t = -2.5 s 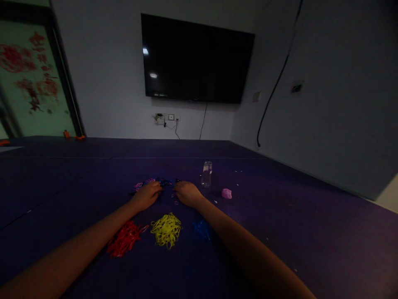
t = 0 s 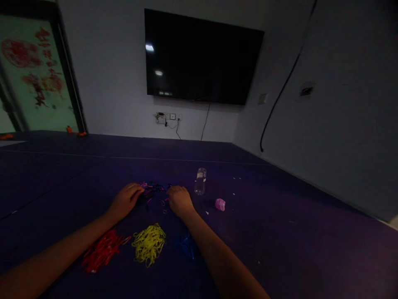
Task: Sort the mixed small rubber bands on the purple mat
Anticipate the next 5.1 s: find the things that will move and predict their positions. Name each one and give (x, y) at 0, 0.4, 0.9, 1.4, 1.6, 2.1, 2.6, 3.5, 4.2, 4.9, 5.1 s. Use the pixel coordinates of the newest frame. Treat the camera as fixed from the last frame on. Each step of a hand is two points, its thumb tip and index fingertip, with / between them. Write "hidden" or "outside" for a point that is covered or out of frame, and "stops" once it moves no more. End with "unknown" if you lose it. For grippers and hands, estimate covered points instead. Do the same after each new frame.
left hand: (143, 191)/(144, 193) (147, 190)/(150, 191) (147, 192)/(153, 192) (145, 192)/(155, 191) (145, 193)/(155, 191) (148, 195)/(153, 197) (144, 187)/(147, 187) (146, 189)/(148, 192) (145, 191)/(148, 194) (143, 185)/(143, 192) (142, 185)/(142, 193)
right hand: (170, 198)/(167, 196) (169, 196)/(165, 194) (170, 195)/(170, 197) (175, 194)/(168, 191) (175, 194)/(167, 191) (173, 193)/(166, 193) (178, 191)/(171, 189) (179, 194)/(176, 194) (180, 195)/(174, 193) (175, 195)/(175, 196) (174, 195)/(175, 195)

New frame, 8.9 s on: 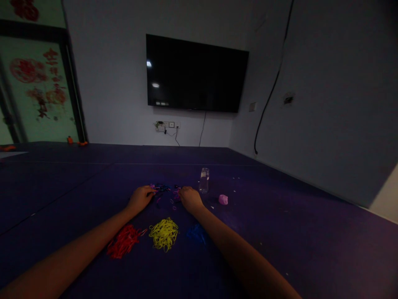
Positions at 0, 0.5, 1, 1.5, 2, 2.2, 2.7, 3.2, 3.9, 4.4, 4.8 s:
left hand: (153, 193)/(158, 194) (154, 195)/(160, 195) (153, 195)/(159, 195) (154, 194)/(160, 194) (154, 194)/(160, 193) (151, 192)/(157, 190) (142, 182)/(143, 184) (139, 182)/(139, 184) (144, 184)/(140, 187) (144, 183)/(141, 186) (142, 185)/(143, 185)

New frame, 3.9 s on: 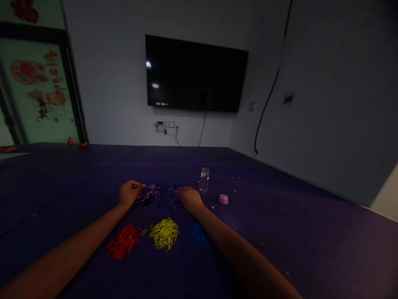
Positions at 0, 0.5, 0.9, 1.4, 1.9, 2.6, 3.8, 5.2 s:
left hand: (144, 184)/(141, 187) (144, 184)/(142, 187) (142, 186)/(144, 186) (144, 187)/(146, 187) (144, 187)/(146, 187) (153, 196)/(156, 197) (153, 193)/(152, 197) (154, 194)/(150, 200)

